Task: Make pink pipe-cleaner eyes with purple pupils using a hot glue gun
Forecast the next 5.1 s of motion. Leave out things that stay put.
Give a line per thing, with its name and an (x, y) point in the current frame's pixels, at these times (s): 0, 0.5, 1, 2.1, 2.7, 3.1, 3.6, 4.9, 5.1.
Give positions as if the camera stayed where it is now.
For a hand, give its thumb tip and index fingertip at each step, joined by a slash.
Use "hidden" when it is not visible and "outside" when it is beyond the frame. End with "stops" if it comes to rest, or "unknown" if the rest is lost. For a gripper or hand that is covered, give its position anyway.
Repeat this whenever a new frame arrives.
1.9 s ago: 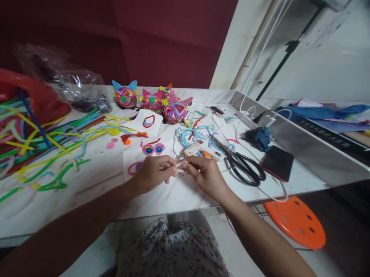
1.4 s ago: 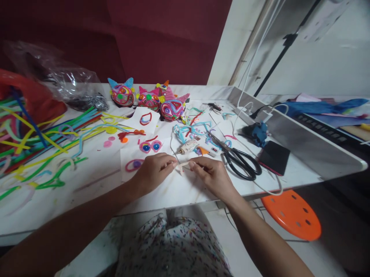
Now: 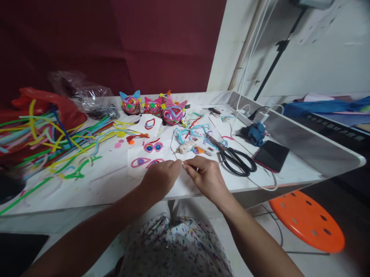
short cream pipe-cleaner piece: (182, 163) (176, 176) (174, 176) (171, 178) (171, 178) (170, 176) (168, 172) (167, 174) (163, 166)
left hand: (175, 166)/(176, 169) (175, 179)/(178, 183) (169, 179)/(173, 179) (166, 178)/(170, 182) (165, 178)/(170, 181) (164, 177)/(169, 179) (164, 176)/(168, 178) (164, 179)/(167, 183) (155, 172)/(159, 172)
right hand: (184, 165)/(180, 169) (178, 180)/(175, 183) (175, 178)/(173, 183) (169, 181)/(172, 184) (169, 181)/(171, 185) (166, 180)/(169, 182) (167, 174)/(170, 178) (166, 172)/(170, 178) (164, 165)/(169, 170)

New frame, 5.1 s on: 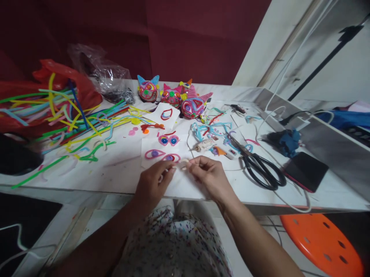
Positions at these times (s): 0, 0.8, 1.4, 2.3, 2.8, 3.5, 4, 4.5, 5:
short cream pipe-cleaner piece: (182, 163) (173, 153) (174, 156) (172, 154) (174, 153) (174, 153) (174, 155) stops
left hand: (173, 169)/(175, 168) (171, 149)/(174, 153) (172, 152)/(175, 156) (167, 153)/(174, 155) (168, 149)/(170, 153) (168, 150)/(170, 154) (169, 157)/(173, 156) (168, 159)/(172, 158) (169, 158)/(171, 159)
right hand: (185, 163)/(187, 169) (178, 155)/(179, 160) (177, 156)/(179, 162) (178, 156)/(175, 158) unknown

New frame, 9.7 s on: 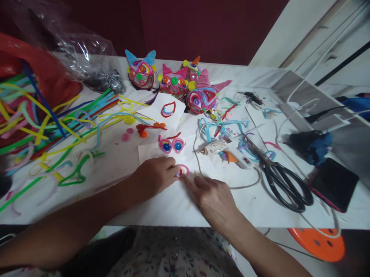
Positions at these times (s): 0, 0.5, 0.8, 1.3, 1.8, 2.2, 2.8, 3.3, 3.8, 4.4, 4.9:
short cream pipe-cleaner piece: (184, 169) (184, 169) (183, 169) (182, 168) (182, 167) (181, 158) (186, 159) (194, 157) (195, 157) (191, 161) (190, 163)
left hand: (179, 175)/(178, 173) (179, 172)/(178, 173) (178, 172)/(178, 173) (176, 171)/(178, 171) (176, 164)/(177, 169) (174, 158)/(175, 163) (179, 158)/(181, 162) (184, 155)/(186, 160) (188, 155)/(190, 162) (184, 160)/(186, 163) (186, 162)/(188, 164)
right hand: (197, 187)/(184, 175) (195, 186)/(184, 173) (190, 185)/(183, 173) (185, 170)/(186, 172) (186, 170)/(185, 171) (186, 160)/(186, 165) (190, 164)/(187, 166) (198, 163)/(195, 161) (197, 163)/(196, 167) (195, 169)/(193, 170) (194, 169)/(192, 169)

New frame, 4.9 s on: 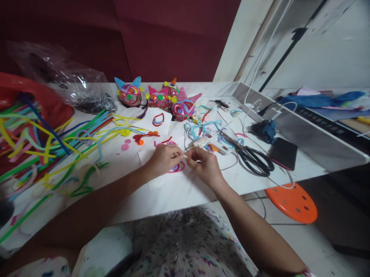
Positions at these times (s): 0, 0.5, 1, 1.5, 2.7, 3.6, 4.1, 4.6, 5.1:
short cream pipe-cleaner piece: (184, 156) (180, 160) (179, 161) (179, 163) stops
left hand: (181, 156)/(183, 158) (174, 159)/(177, 162) (172, 160)/(178, 163) (172, 161)/(178, 163) (172, 160)/(177, 164) (170, 162)/(174, 167) (173, 171)/(176, 170) stops
right hand: (188, 159)/(187, 159) (183, 163)/(183, 164) (184, 164)/(179, 165) (183, 167)/(177, 165) (186, 175)/(179, 169) (189, 178)/(179, 170) stops

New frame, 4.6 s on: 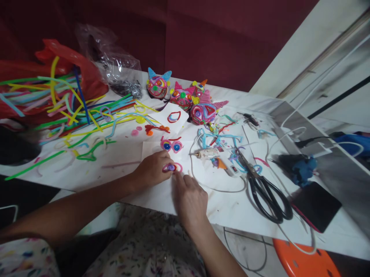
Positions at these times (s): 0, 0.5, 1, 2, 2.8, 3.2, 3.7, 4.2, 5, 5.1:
white hot glue gun with orange trigger: (218, 158) (218, 158) (218, 158) (216, 154) (219, 157) (219, 154) (210, 155) (215, 149) (233, 159) (226, 166)
right hand: (181, 181)/(175, 174) (180, 181)/(174, 174) (180, 181)/(175, 173) (222, 160)/(217, 157) (220, 166)/(225, 165) (223, 168)/(226, 164) (216, 172)/(216, 170) (226, 171)/(218, 165) (233, 180)/(254, 186) (226, 183)/(244, 192)

